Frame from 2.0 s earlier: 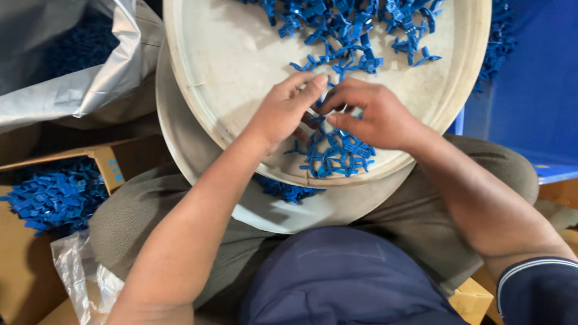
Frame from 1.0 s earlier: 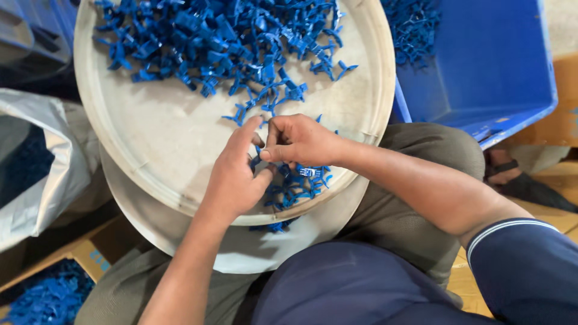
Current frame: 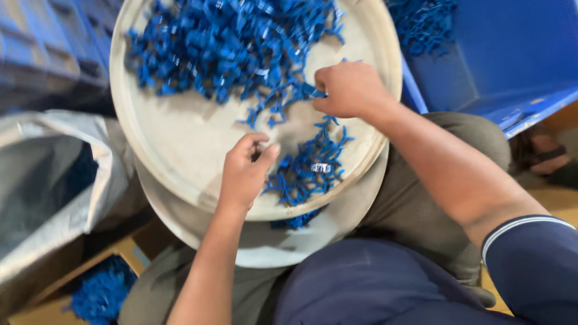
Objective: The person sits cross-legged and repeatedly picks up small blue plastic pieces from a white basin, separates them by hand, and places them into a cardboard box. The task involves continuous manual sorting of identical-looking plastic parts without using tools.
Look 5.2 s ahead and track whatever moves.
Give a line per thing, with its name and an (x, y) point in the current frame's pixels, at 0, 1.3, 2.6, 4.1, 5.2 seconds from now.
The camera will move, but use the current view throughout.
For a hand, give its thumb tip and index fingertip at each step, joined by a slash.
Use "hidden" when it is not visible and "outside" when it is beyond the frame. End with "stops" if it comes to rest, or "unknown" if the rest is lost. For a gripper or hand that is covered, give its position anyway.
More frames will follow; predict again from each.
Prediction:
handful of blue plastic clips: hidden hidden (283, 190) (259, 187) (267, 188)
left hand: (278, 149)/(272, 139) (276, 151)/(286, 161) (275, 168)/(280, 163) (247, 165)/(255, 162) (264, 169)/(264, 163)
right hand: (317, 100)/(323, 85) (293, 151)/(294, 142) (313, 157)/(317, 149) (278, 129)/(283, 123) (329, 116)/(331, 107)

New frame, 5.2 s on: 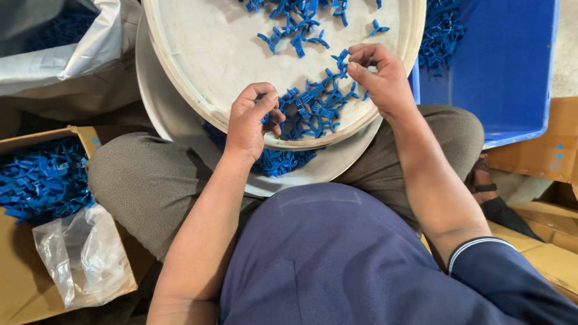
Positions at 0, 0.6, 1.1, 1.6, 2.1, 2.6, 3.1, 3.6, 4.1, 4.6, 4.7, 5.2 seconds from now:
handful of blue plastic clips: (267, 118) (284, 112) (273, 115) (263, 103) (256, 108) (272, 116) (262, 102) (255, 101) (238, 67) (271, 60) (247, 45) (274, 76)
left hand: (273, 96)/(273, 91) (293, 110)/(293, 110) (272, 98)/(272, 83) (282, 92)/(276, 100) (260, 85)/(261, 76) (276, 90)/(275, 80) (271, 90)/(268, 88) (255, 80)/(243, 69) (233, 39)/(227, 38) (285, 36)/(284, 42) (283, 43)/(273, 41) (278, 83)/(269, 75)
right hand: (349, 71)/(354, 62) (297, 116)/(298, 102) (307, 61)/(311, 37) (306, 89)/(307, 79) (321, 92)/(330, 90) (316, 78)/(321, 71) (302, 109)/(312, 106) (281, 94)/(274, 74) (320, 59)/(315, 38) (314, 46)/(305, 31) (318, 48)/(308, 38) (322, 76)/(317, 51)

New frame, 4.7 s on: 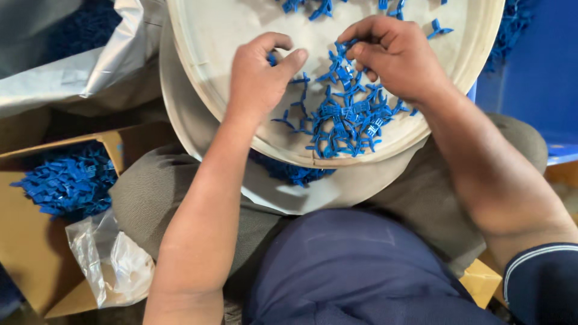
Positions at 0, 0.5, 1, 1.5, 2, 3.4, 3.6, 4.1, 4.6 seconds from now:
handful of blue plastic clips: (272, 60) (300, 89) (296, 68) (283, 63) (298, 84) (283, 77) (282, 79) (293, 75) (271, 71)
left hand: (310, 58)/(299, 54) (303, 97)/(294, 87) (302, 71)/(303, 67) (290, 63)/(285, 72) (292, 55)/(300, 61) (277, 51)/(294, 41) (280, 43)/(298, 46) (310, 64)/(303, 67) (282, 45)/(274, 38)
right hand: (349, 62)/(339, 50) (351, 90)/(347, 62) (347, 68)/(356, 58) (363, 55)/(372, 48) (353, 52)/(347, 39) (342, 79)/(357, 67) (346, 71)/(355, 64) (334, 97)/(340, 88) (340, 90)/(345, 74)

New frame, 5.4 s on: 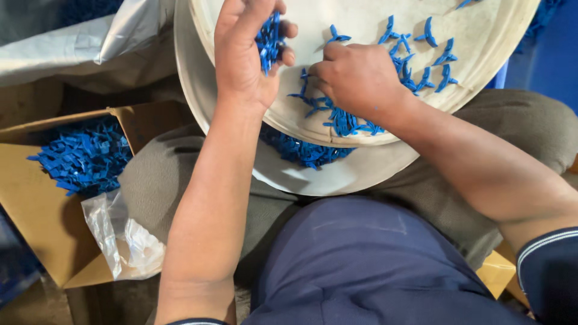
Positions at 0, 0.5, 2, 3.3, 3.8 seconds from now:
handful of blue plastic clips: (268, 41) (289, 50) (306, 69) (298, 71) (261, 50)
left hand: (257, 3)/(263, 3) (279, 5)/(296, 16) (299, 14)/(318, 31) (313, 35)/(310, 33) outside
right hand: (322, 81)/(324, 77) (364, 16)/(370, 4) (365, 57)/(364, 44) (413, 32)/(407, 28) unknown

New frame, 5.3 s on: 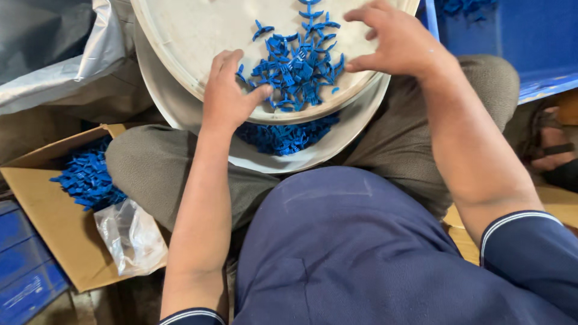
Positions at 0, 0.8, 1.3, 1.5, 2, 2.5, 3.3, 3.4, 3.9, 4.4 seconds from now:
small heap of blue plastic clips: (294, 70) (282, 82) (281, 87) (284, 109) hidden hidden hidden hidden hidden hidden
small bunch of blue plastic clips: hidden hidden hidden hidden (307, 104) (314, 95) (312, 75) (311, 77) (312, 104) hidden
left hand: (271, 92)/(243, 51) (291, 70)/(285, 52) (291, 72)/(293, 72) (294, 98)/(300, 75) (310, 164)/(317, 145) (281, 86)/(278, 73) (304, 101)/(295, 46) (304, 97)/(297, 47) (301, 103)/(307, 82) (269, 69)/(261, 30)
right hand: (349, 72)/(346, 19) (311, 86)/(301, 50) (316, 87)/(305, 58) (320, 114)/(306, 72) (339, 135)/(317, 117) (323, 4)/outside (304, 60)/(299, 50) (304, 62)/(298, 50) (317, 118)/(310, 94) (322, 2)/outside

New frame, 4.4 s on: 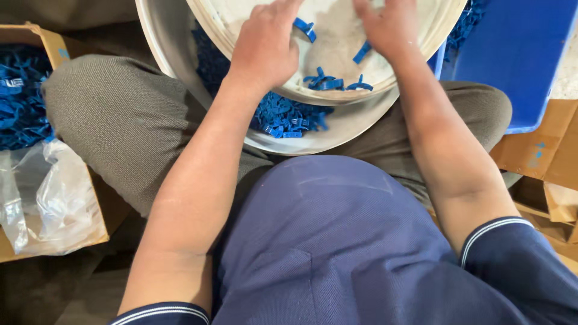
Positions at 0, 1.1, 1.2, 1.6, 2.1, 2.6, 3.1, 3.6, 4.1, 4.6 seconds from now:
few blue plastic clips: (331, 83) (322, 75) (318, 74) (331, 7) (349, 47) hidden hidden hidden hidden hidden
left hand: (289, 40)/outside (305, 24)/(305, 15) (300, 9)/(302, 2) outside (317, 43)/(310, 32) (332, 86)/(326, 64) (279, 18)/(266, 20) (305, 34)/(305, 4) outside (314, 9)/outside
right hand: outside (338, 83)/(323, 61) (334, 82)/(316, 66) (329, 28)/(326, 4) (342, 64)/(336, 44) (383, 59)/(383, 44) (334, 101)/(333, 90) outside outside outside

